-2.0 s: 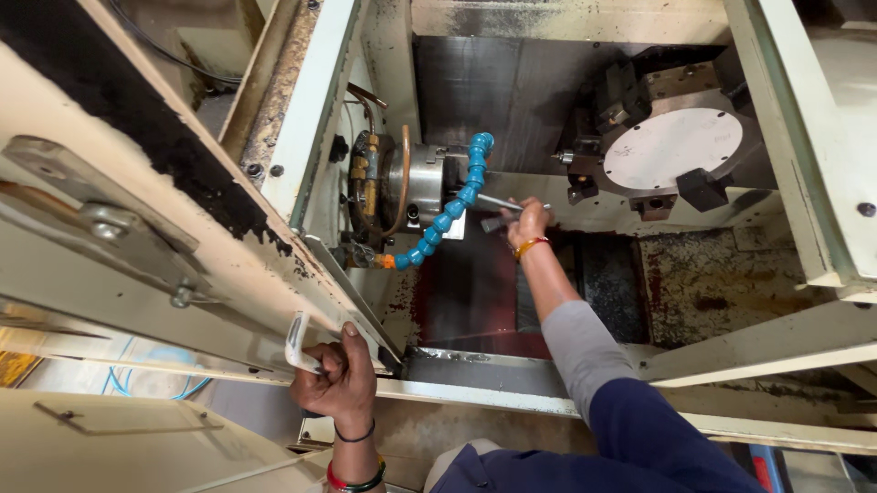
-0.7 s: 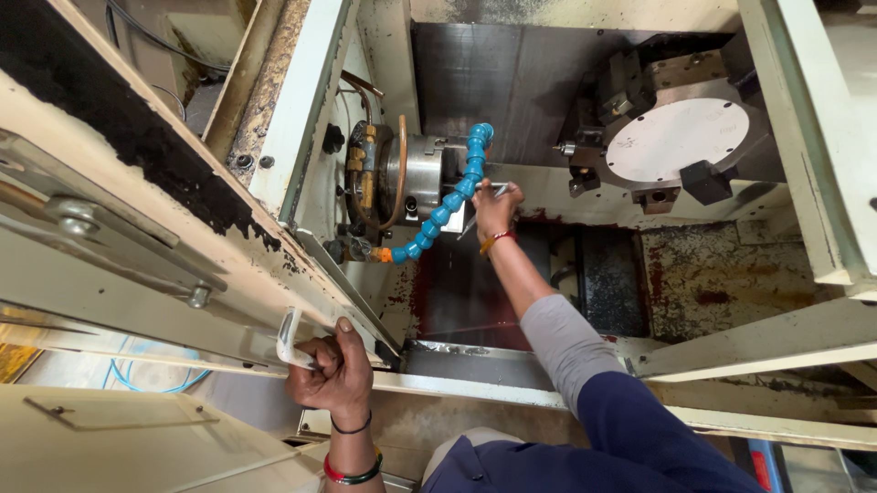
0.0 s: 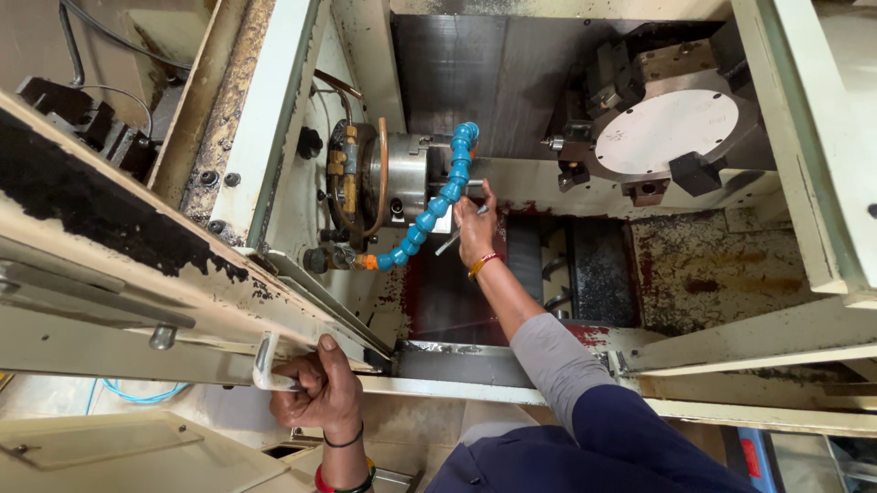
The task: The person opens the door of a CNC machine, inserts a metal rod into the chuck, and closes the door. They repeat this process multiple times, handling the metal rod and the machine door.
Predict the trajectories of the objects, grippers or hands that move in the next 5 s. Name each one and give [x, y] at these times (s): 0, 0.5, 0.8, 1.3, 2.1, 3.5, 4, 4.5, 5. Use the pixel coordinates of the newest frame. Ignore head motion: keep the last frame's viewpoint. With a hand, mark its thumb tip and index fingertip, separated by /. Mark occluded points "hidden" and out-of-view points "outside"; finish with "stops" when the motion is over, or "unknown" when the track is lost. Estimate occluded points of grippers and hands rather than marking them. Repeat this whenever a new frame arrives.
cream sliding machine door with handle: [116, 274] [107, 248] [96, 205] [71, 234] [70, 232] [455, 277] [463, 272] [574, 293] [615, 294]
steel rod: [466, 190] [466, 177] [463, 171] [463, 171] [463, 171] hidden hidden hidden hidden
steel rod: [460, 231] [463, 226] [504, 177] [506, 156] [484, 295] hidden hidden outside outside
left hand: [319, 341]/[315, 380] [315, 326]/[313, 367] [314, 307]/[311, 349] [316, 327]/[312, 368] [315, 315]/[308, 348] [635, 354]/[609, 344] [765, 376]/[732, 383] [844, 389]/[810, 405] [876, 403]/[847, 408]
right hand: [460, 192]/[483, 173] [466, 190]/[483, 172] [523, 128]/[516, 135] [544, 111]/[537, 131] [460, 254]/[461, 254] outside [553, 456]/[544, 447] outside outside

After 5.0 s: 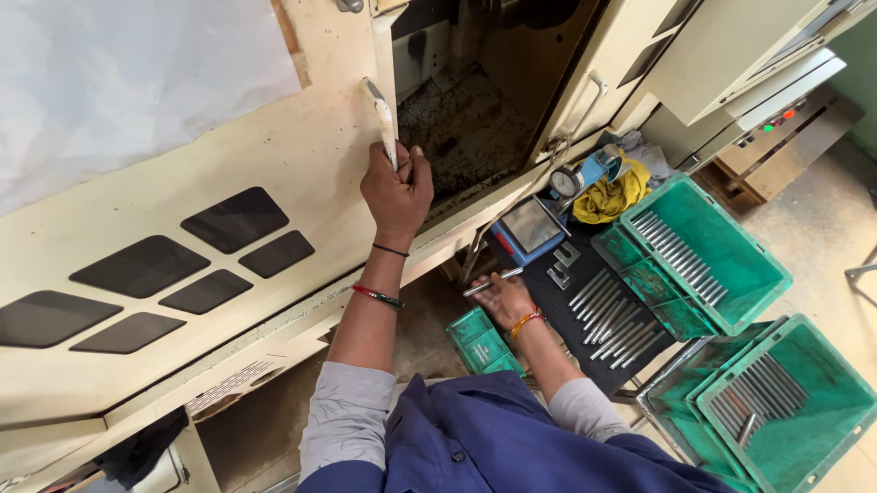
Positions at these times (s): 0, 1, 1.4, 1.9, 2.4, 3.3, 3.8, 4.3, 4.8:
steel rod: [492, 282] [539, 233] [539, 229] [541, 224] [545, 214] [544, 213] [544, 210] [603, 233] [681, 225]
left hand: [417, 148]/[404, 162] [416, 153]/[402, 156] [424, 168]/[392, 142] [421, 173]/[387, 145] stops
right hand: [493, 275]/[498, 272] [522, 232]/[531, 227] [521, 233]/[531, 227] [523, 232]/[531, 225] [528, 222]/[535, 214] [529, 219]/[535, 212] [528, 216]/[535, 208] [578, 227]/[595, 227] [662, 210]/[688, 215]

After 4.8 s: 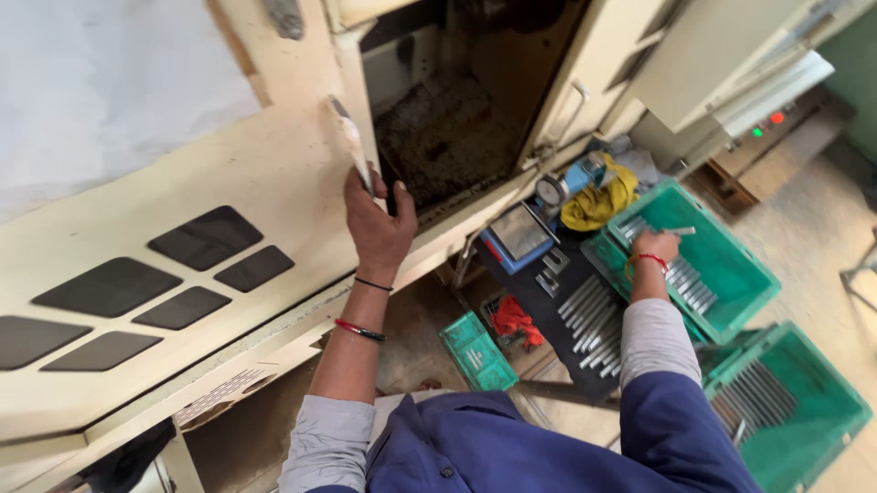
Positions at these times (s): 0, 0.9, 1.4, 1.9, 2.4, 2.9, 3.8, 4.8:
cream sliding machine door with handle: [153, 185] [99, 197] [100, 187] [97, 184] [103, 179] [97, 178] [82, 170] [76, 166]
steel rod: hidden hidden hidden hidden [585, 290] [517, 310] [392, 170] [390, 173]
left hand: [400, 185]/[365, 162] [403, 177]/[375, 160] [404, 179]/[372, 159] [403, 183]/[377, 160] [402, 185]/[374, 156] [404, 181]/[376, 155] [414, 193]/[378, 147] [411, 196]/[369, 144]
right hand: [651, 217]/[677, 223] [626, 212]/[636, 220] [579, 253]/[609, 231] [555, 299]/[586, 293] [565, 289]/[587, 291] [495, 298]/[502, 307] [363, 146]/[356, 148] [364, 149]/[359, 148]

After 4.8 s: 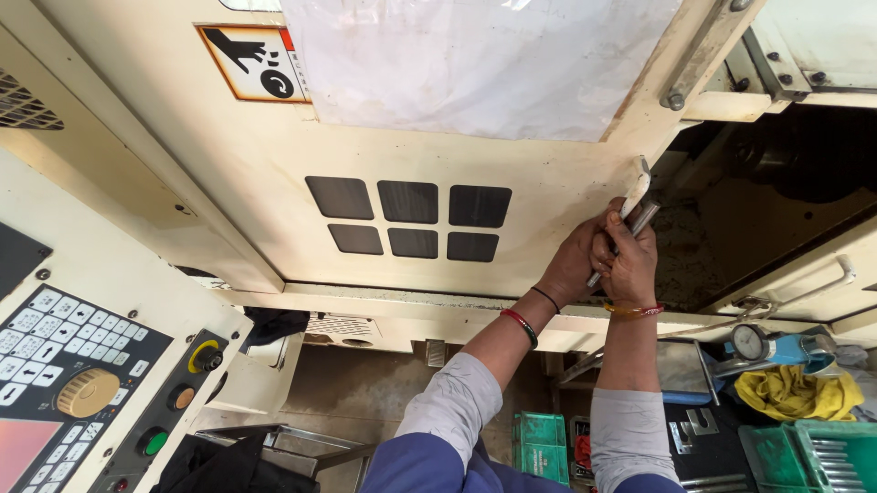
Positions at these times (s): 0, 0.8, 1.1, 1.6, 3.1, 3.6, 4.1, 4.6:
left hand: [616, 273]/[609, 214] [614, 244]/[616, 215] [603, 226]/[619, 208] [599, 222]/[621, 214] [555, 265]/[554, 233] [523, 254]/[553, 244] [559, 292]/[552, 286] [573, 321]/[551, 299]
right hand: [616, 214]/[611, 211] [613, 217]/[610, 212] [611, 217]/[610, 210] [611, 218]/[608, 211] [594, 228]/[595, 236] [586, 232]/[595, 244] [578, 229]/[595, 241] [578, 230]/[596, 243]

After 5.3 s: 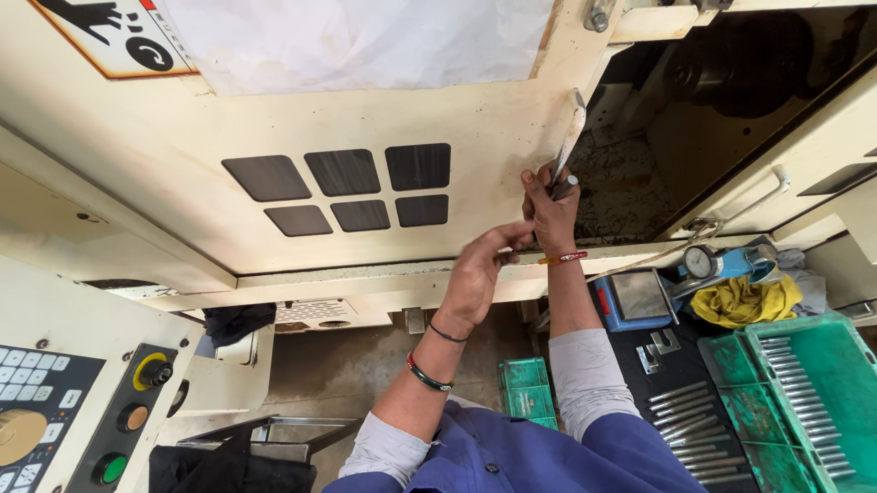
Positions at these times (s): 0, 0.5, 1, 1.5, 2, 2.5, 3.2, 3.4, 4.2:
left hand: [497, 237]/[522, 237] [525, 188]/[553, 157] [583, 135]/[568, 135] [599, 146]/[581, 146] stops
right hand: [526, 173]/[546, 185] [528, 182]/[540, 165] [527, 179]/[535, 162] [516, 191]/[538, 169] [516, 193]/[531, 175] unknown

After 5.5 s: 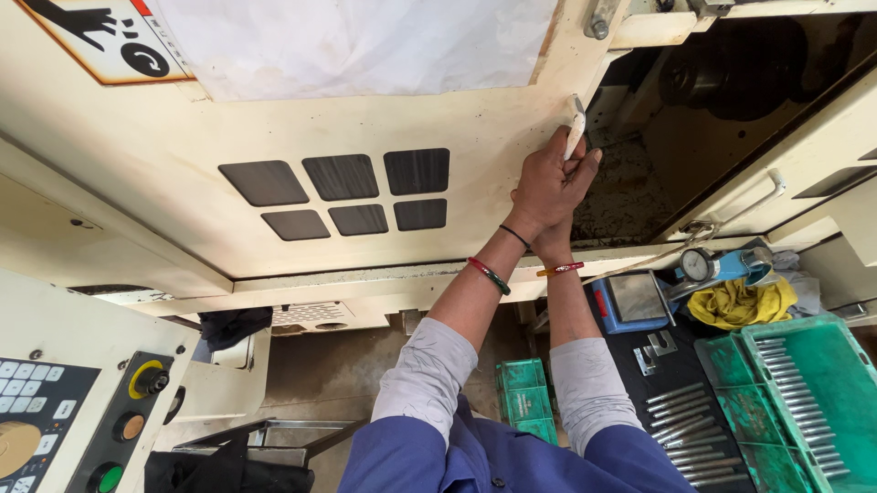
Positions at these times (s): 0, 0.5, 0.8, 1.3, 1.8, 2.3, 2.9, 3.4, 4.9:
cream sliding machine door with handle: [349, 97] [350, 98] [351, 100] [348, 101] [351, 106] [262, 137] [191, 166] [263, 160] [265, 154]
left hand: [597, 155]/[576, 158] [597, 157]/[578, 158] [597, 156]/[577, 158] [594, 156]/[574, 159] [598, 165]/[576, 164] [520, 193]/[497, 194] [449, 209]/[421, 222] [507, 214]/[482, 212] [512, 205]/[489, 206]
right hand: [516, 196]/[531, 176] [515, 198]/[531, 177] [515, 198]/[532, 175] [516, 198]/[534, 173] [518, 208]/[535, 180] [460, 250]/[475, 217] [424, 228]/[401, 211] [481, 229]/[470, 208] [468, 229]/[477, 194]

